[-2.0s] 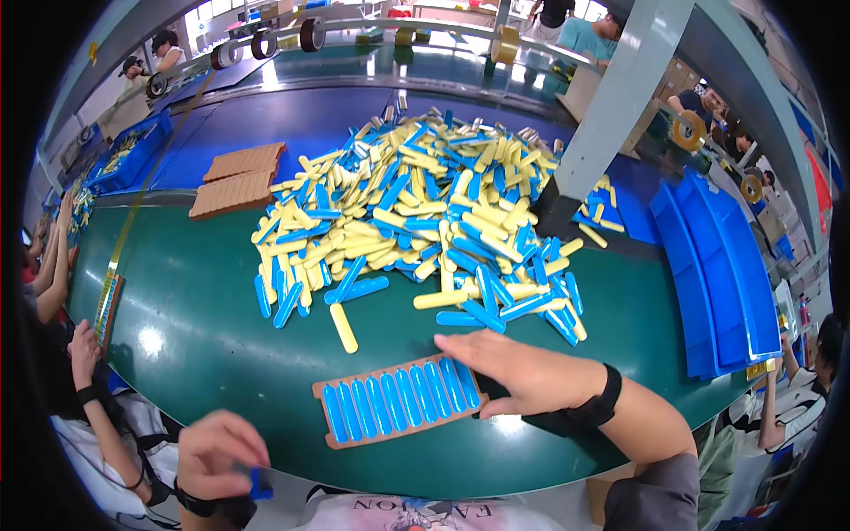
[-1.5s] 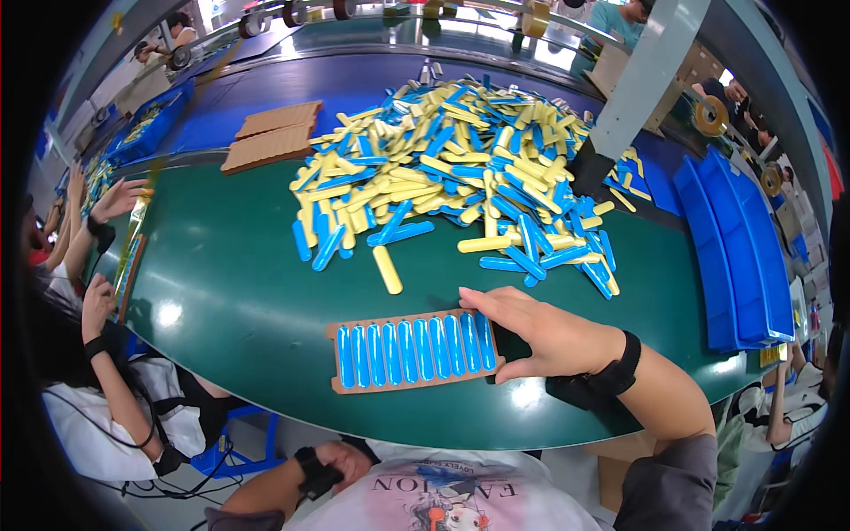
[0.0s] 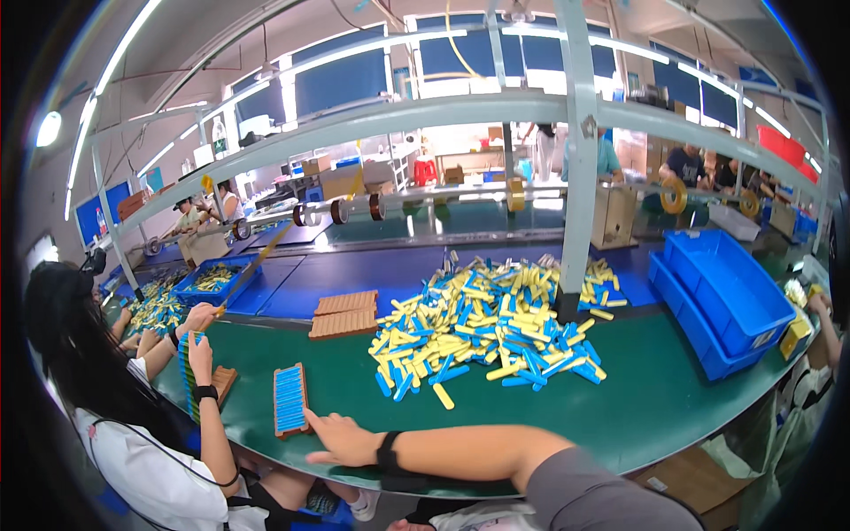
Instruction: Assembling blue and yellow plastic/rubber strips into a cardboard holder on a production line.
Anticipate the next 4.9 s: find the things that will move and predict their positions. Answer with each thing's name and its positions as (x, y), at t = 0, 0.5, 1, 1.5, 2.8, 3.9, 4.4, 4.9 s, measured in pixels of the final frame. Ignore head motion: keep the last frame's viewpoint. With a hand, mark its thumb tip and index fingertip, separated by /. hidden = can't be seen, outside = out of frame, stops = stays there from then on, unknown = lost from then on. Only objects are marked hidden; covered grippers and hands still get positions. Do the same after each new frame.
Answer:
brown grooved cardboard holder: (290, 400) hidden hidden hidden (236, 395) stops
brown grooved cardboard holder: (343, 323) (343, 323) (336, 323) (341, 330) (497, 436) stops
blue and yellow strip: hidden hidden hidden hidden (522, 357) (527, 416) stops
blue and yellow strip: hidden hidden hidden hidden (506, 391) (519, 420) stops
left hand: outside (351, 389)/(353, 381) (319, 347)/(320, 319) (321, 353)/(323, 322) (493, 394)/(497, 390) (469, 392)/(484, 381) (468, 391)/(472, 387) (465, 405)/(467, 400)
right hand: (307, 466)/(301, 414) (480, 427)/(472, 409) (474, 433)/(469, 419) (480, 428)/(473, 419) (526, 365)/(528, 364) (533, 408)/(531, 401) (533, 379)/(532, 376) (547, 349)/(545, 345)

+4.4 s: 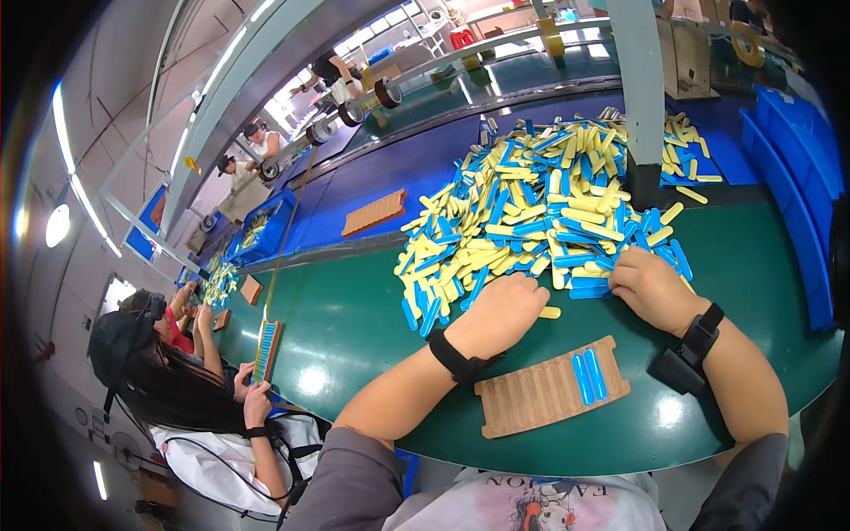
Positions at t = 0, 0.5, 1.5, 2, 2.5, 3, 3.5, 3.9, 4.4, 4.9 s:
blue and yellow strip: hidden (628, 255) (642, 361) (632, 352) (618, 363) (606, 348) stops
blue and yellow strip: hidden hidden (578, 379) (580, 392) (583, 391) (578, 364) (579, 378) (574, 372) (567, 366) (563, 379)
blue and yellow strip: hidden hidden hidden hidden hidden (594, 267) (598, 278) (556, 375) (553, 376) (556, 386)
left hand: (529, 307)/(533, 302) (524, 325)/(528, 317) (539, 409)/(560, 387) (535, 406)/(547, 395) (535, 402)/(552, 389) (545, 407)/(556, 386) (527, 410)/(562, 386) (521, 424)/(541, 392) (529, 418)/(543, 392) (516, 401)/(533, 372)
right hand: (615, 292)/(613, 288) (633, 252)/(632, 246) (617, 349)/(607, 344) (601, 338)/(608, 340) (590, 347)/(607, 338) (606, 295)/(606, 287) (618, 301)/(606, 291) (571, 415)/(571, 399) (584, 432)/(578, 407) (584, 423)/(589, 407)

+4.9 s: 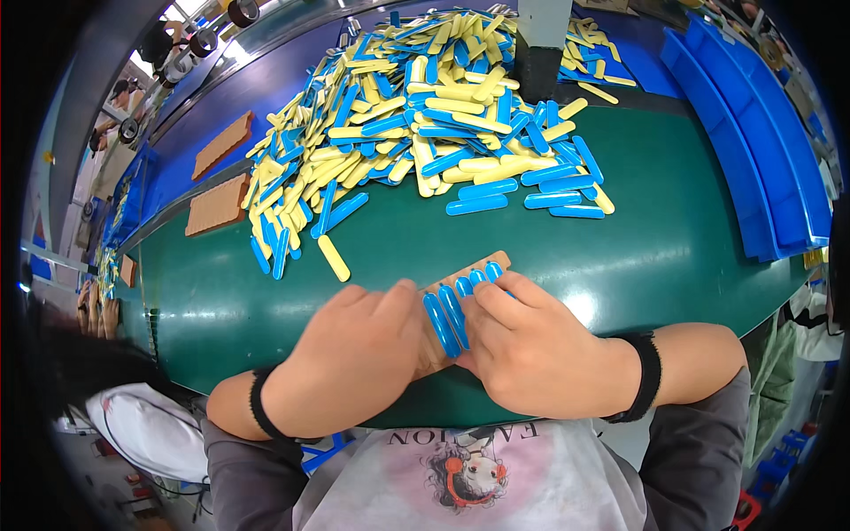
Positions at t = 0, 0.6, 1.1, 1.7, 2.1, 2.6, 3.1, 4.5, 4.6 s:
brown grooved cardboard holder: (436, 316) (436, 316) (436, 316) (436, 316) (436, 316) (436, 316) (429, 318) (448, 287) (448, 287)
blue and yellow strip: (477, 204) (468, 202) (427, 316) (422, 331) (434, 289) stops
blue and yellow strip: (333, 258) (333, 260) (333, 278) (370, 313) (400, 341) (408, 335) (418, 295) stops
blue and yellow strip: (487, 190) (487, 190) (487, 190) (487, 190) (483, 192) (476, 169) (404, 368) (402, 305) (402, 305)
left hand: (396, 349)/(410, 310) (327, 278)/(338, 263) (323, 287)/(325, 279) (371, 343)/(384, 317) (389, 366)/(399, 345) (396, 368)/(404, 352) (386, 384)/(391, 286) outside outside
right hand: (488, 364)/(489, 343) (499, 218)/(499, 212) (469, 303)/(456, 292) (442, 319)/(434, 301) (500, 201)/(489, 190) (497, 181)/(486, 172) (445, 384)/(428, 363) unknown

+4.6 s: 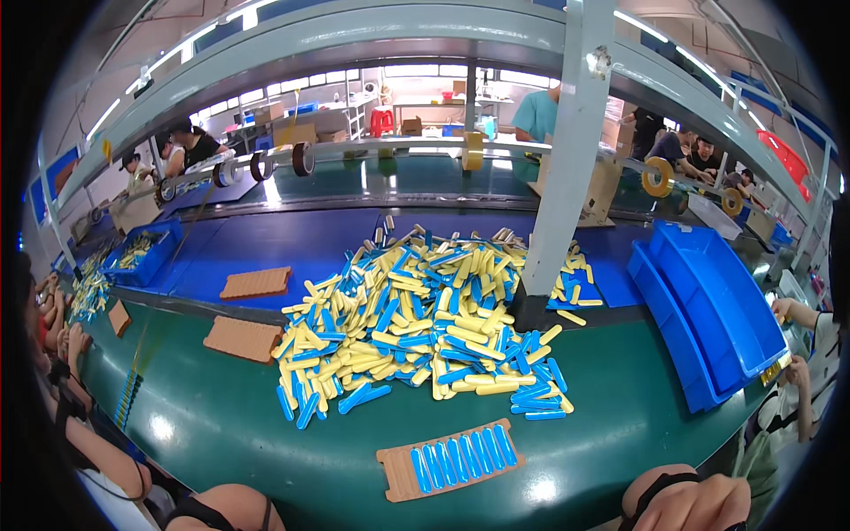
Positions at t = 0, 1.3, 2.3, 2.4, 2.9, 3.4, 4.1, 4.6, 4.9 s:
brown grooved cardboard holder: (449, 461) (449, 461) (449, 461) (449, 461) (449, 461) (449, 461) (449, 461) (419, 459) (384, 462)
blue and yellow strip: (433, 466) (433, 466) (433, 466) (433, 466) (433, 466) (433, 466) (433, 466) (391, 460) (357, 465)
blue and yellow strip: (421, 470) (421, 470) (421, 470) (421, 470) (421, 470) (421, 470) (421, 470) (385, 467) (350, 473)
blue and yellow strip: (545, 416) (551, 402) (595, 345) (582, 352) (497, 443) (432, 457) (377, 483) stops
blue and yellow strip: hidden hidden (565, 374) (558, 368) (392, 419) (403, 461) (362, 489) stops
left hand: outside outside (547, 391)/(537, 380) (543, 375)/(538, 362) (383, 431)/(386, 419) (401, 501)/(406, 469) (389, 468)/(408, 452) (356, 474)/(383, 461) (331, 476)/(354, 461)

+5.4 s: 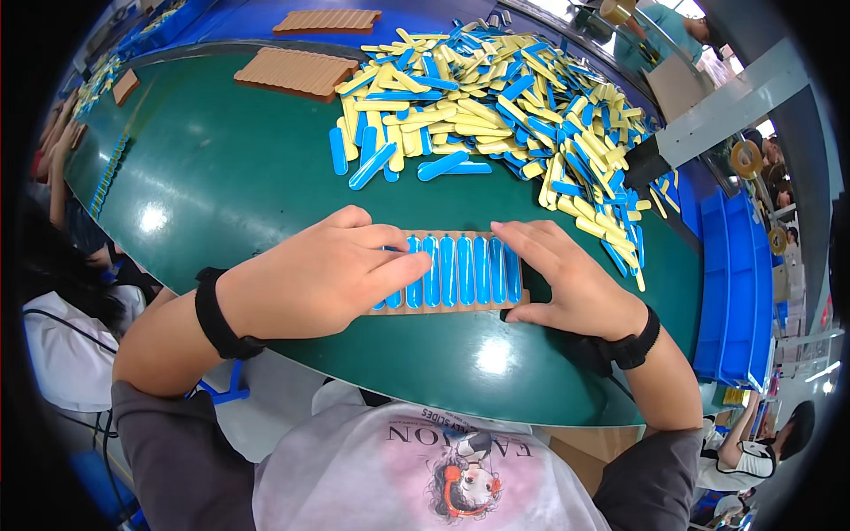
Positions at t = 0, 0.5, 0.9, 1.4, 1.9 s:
brown grooved cardboard holder: (433, 272) (438, 273) (358, 262) (190, 184) (176, 236)
blue and yellow strip: (394, 292) (401, 273) (306, 259) hidden hidden
left hand: (376, 299)/(417, 269) (365, 285)/(399, 280) (191, 217)/(236, 175) (99, 261)/(97, 202) (265, 77)/(315, 38)
right hand: (514, 322)/(495, 227) (517, 318)/(498, 229) (449, 321)/(414, 227) (202, 264)/(212, 161) (259, 313)/(233, 262)

